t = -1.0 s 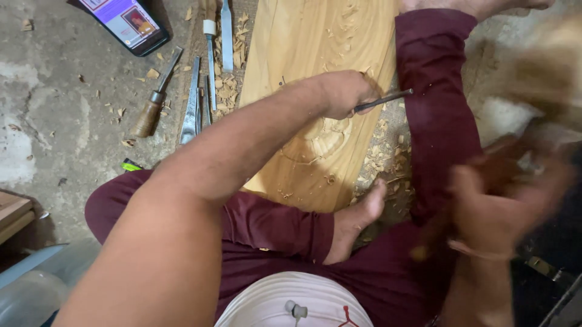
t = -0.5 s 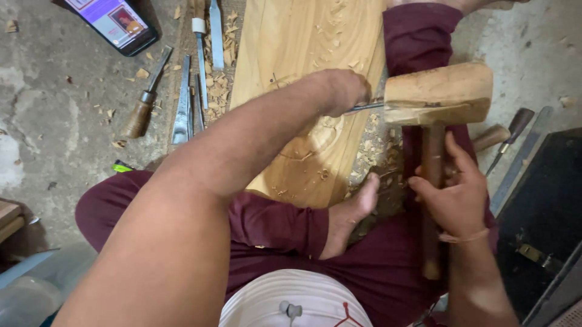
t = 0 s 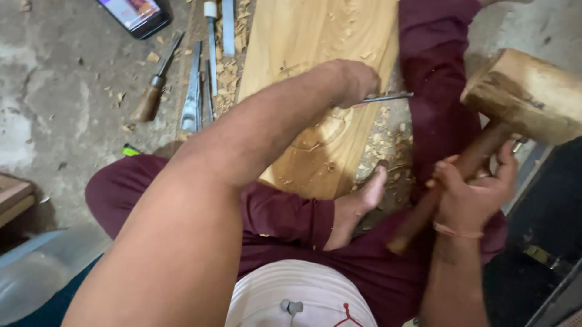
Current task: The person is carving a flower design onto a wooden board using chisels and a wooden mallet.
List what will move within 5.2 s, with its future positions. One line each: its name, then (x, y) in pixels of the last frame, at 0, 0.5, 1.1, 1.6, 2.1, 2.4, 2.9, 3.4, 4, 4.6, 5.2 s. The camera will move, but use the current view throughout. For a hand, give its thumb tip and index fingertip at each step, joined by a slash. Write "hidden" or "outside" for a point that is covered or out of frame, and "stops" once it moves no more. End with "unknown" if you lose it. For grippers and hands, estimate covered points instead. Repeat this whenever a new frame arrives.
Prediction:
wooden mallet: (509, 118) (450, 133) (252, 125) (156, 150) (144, 153) (155, 139) (158, 131) (216, 125) (428, 153) (374, 197) (313, 201)
thin all-metal carving chisel: (378, 99) (265, 72) (246, 118) hidden hidden hidden hidden hidden (284, 160) (291, 159) (298, 157)
left hand: (352, 102)/(360, 101) (286, 95)/(289, 87) (265, 107)/(260, 109) (274, 105)/(262, 90) (275, 99)/(272, 88) (271, 97)/(269, 90) (252, 102)/(259, 103) (293, 106)/(292, 101) (290, 141)/(290, 141) (307, 157)/(309, 138) (310, 150)/(307, 141)
right hand: (430, 168)/(466, 136) (411, 191)/(458, 150) (302, 195)/(297, 135) (218, 156)/(175, 141) (210, 160)/(159, 138) (247, 155)/(185, 135) (188, 132)/(166, 130) (311, 146)/(245, 120) (413, 216)/(444, 172) (401, 228)/(414, 209) (372, 201)/(369, 194)

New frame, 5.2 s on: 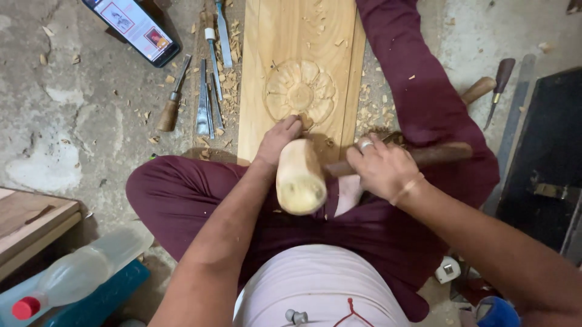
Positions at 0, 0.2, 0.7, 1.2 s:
wooden mallet: (309, 174) (308, 211) (314, 210) (374, 178)
thin all-metal carving chisel: (295, 145) (297, 145) (301, 142) (306, 111)
left hand: (305, 136)/(301, 129) (301, 135)/(300, 128) (302, 131)/(302, 125) (308, 107)/(309, 98)
right hand: (362, 168)/(358, 160) (362, 173)/(357, 172) (356, 173)/(355, 169) (397, 212)/(402, 195)

